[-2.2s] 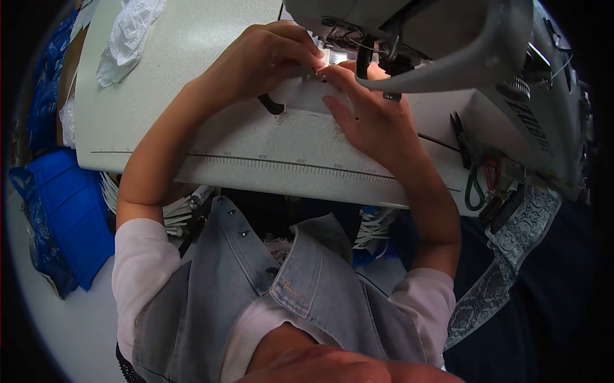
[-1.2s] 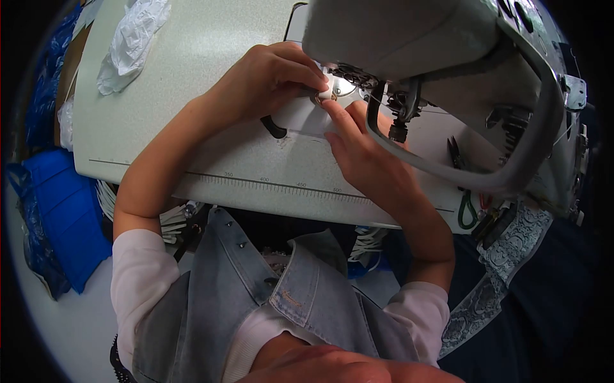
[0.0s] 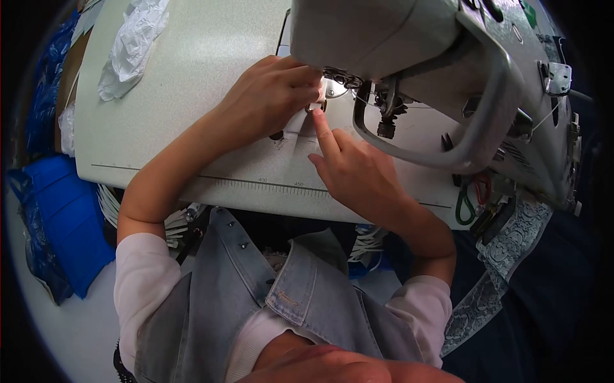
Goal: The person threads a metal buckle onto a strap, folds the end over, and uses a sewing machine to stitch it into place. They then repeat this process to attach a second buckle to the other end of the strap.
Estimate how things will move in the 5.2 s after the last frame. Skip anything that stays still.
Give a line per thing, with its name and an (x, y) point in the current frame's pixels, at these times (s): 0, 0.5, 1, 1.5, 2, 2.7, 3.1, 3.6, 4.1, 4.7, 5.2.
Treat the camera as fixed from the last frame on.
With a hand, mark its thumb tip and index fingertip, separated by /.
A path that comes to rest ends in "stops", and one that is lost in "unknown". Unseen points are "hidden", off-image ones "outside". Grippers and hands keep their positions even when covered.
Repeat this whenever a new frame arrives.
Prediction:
left hand: (310, 104)/(310, 99) (307, 104)/(313, 97) (302, 108)/(310, 97) (306, 106)/(301, 91) (304, 109)/(304, 93) (300, 106)/(305, 90) (302, 110)/(302, 97) (310, 104)/(314, 94) (300, 99)/(315, 93) (311, 112)/(315, 100) (312, 107)/(313, 97)
right hand: (318, 161)/(319, 125) (338, 135)/(333, 119) (319, 110)/(321, 102) (332, 114)/(333, 107) (325, 123)/(324, 109) (334, 117)/(335, 102) (330, 120)/(330, 101) (331, 132)/(330, 111) (323, 139)/(319, 110) (321, 144)/(319, 108) (321, 144)/(321, 113)

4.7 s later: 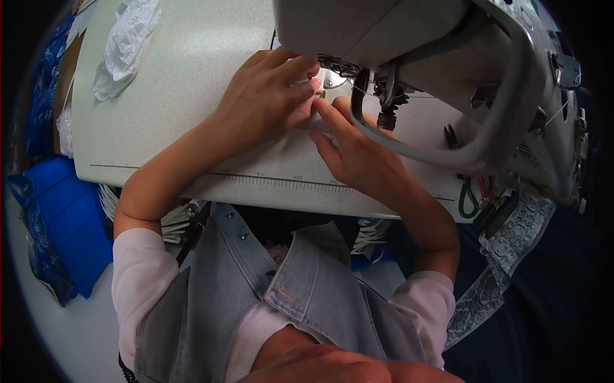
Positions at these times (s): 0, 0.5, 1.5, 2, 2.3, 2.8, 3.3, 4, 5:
white strap with metal buckles: (319, 84) (318, 79) (321, 75) (320, 76) (323, 75) (323, 77) (319, 74) (312, 61) (192, 67)
left hand: (308, 104)/(312, 91) (309, 98)/(310, 89) (311, 85)/(313, 75) (313, 83)/(311, 76) (314, 80)/(310, 73) (317, 80)/(309, 76) (311, 74)/(306, 69) (284, 62)/(291, 55) (277, 68)/(293, 57)
right hand: (319, 136)/(316, 99) (320, 136)/(319, 104) (322, 124)/(319, 89) (322, 123)/(318, 88) (323, 123)/(320, 86) (323, 128)/(316, 87) (336, 115)/(334, 87) (344, 86)/(350, 77) (330, 75)/(328, 63)

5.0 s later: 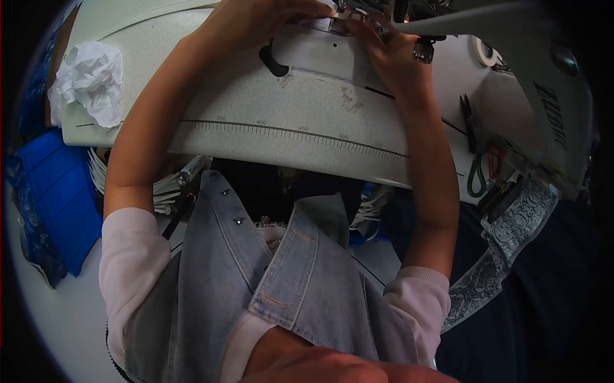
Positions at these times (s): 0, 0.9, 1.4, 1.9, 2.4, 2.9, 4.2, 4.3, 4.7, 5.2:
white strap with metal buckles: (197, 8) (197, 5) (199, 5) (200, 4) (192, 10) (176, 17) (260, 116) (260, 119) (257, 121) hidden
left hand: (291, 15)/(309, 5) (289, 19)/(305, 7) (288, 20)/(303, 8) (285, 21)/(297, 7) (310, 16)/(326, 9) (291, 20)/(304, 10) (324, 52)/(344, 34) (324, 50)/(346, 33) (326, 53)/(338, 37) unknown
right hand: (348, 25)/(347, 13) (356, 48)/(347, 25) (357, 53)/(350, 24) (360, 57)/(348, 25) (356, 55)/(346, 18) (388, 67)/(390, 51) (487, 150)/(492, 137) unknown

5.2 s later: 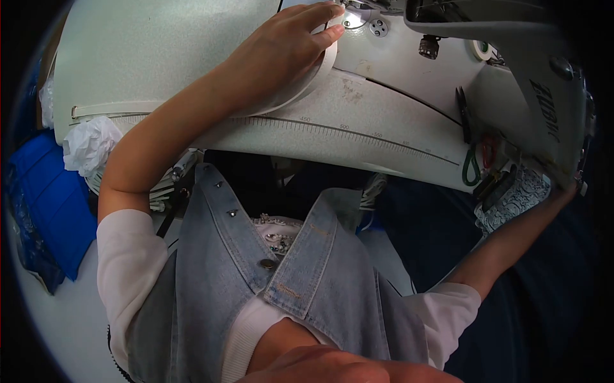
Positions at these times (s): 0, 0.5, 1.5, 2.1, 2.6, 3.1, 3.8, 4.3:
white strap with metal buckles: hidden hidden (254, 111) (252, 112) (250, 112) (254, 111) (258, 110) (274, 98)
right hand: (576, 171)/(572, 160) (570, 178)/(567, 165) (570, 176)/(568, 165) (568, 181)/(570, 170) (573, 176)/(571, 164) (573, 174)/(569, 164) (564, 179)/(564, 170) (546, 204)/(543, 199)

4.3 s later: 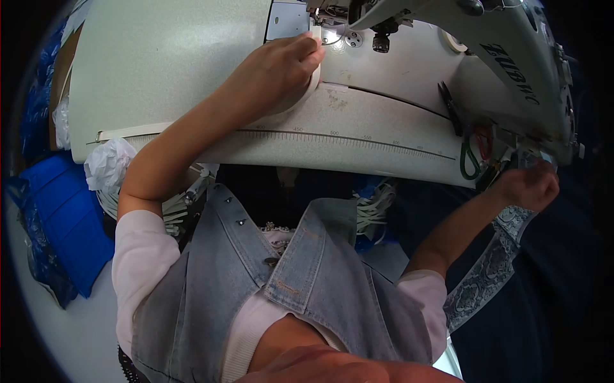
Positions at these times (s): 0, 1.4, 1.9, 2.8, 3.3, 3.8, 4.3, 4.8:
white strap with metal buckles: (269, 113) (282, 136) (283, 131) (274, 111) (303, 139) (308, 102) (309, 69) (308, 87)
left hand: (302, 68)/(318, 52) outside outside outside outside outside outside (254, 104)/(258, 97)
right hand: (547, 178)/(543, 174) (308, 76)/(296, 64) (319, 81)/(308, 73) (306, 79)/(296, 59) (332, 112)/(318, 88) (315, 105)/(307, 69) (325, 91)/(310, 69) (314, 163)/(302, 142)

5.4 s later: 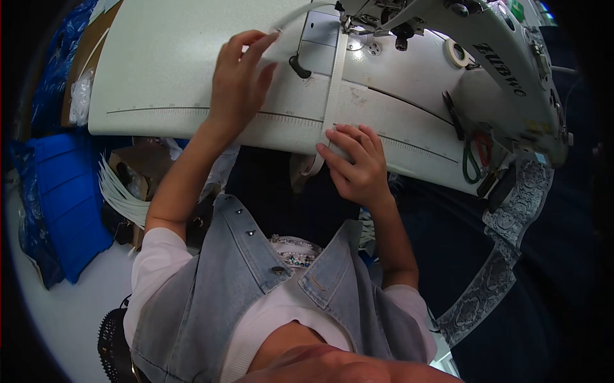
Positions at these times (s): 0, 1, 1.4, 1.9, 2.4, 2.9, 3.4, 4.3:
white strap with metal buckles: (339, 62) (340, 66) (338, 88) (312, 53) (293, 49) (294, 57) (296, 56) (339, 67)
left hand: (275, 69)/(286, 48) (328, 57)/(339, 49) (324, 105)/(344, 76) (316, 52)/(322, 50) (313, 55)/(320, 53) (322, 66)/(326, 58) (320, 70)/(325, 64) (306, 159)/(319, 154)
right hand: (335, 162)/(322, 148) (353, 109)/(342, 93) (352, 131)/(354, 121) (343, 82)/(347, 76) (330, 63)/(334, 63) (328, 68)/(338, 69) (333, 72)/(340, 72) (345, 156)/(330, 134)

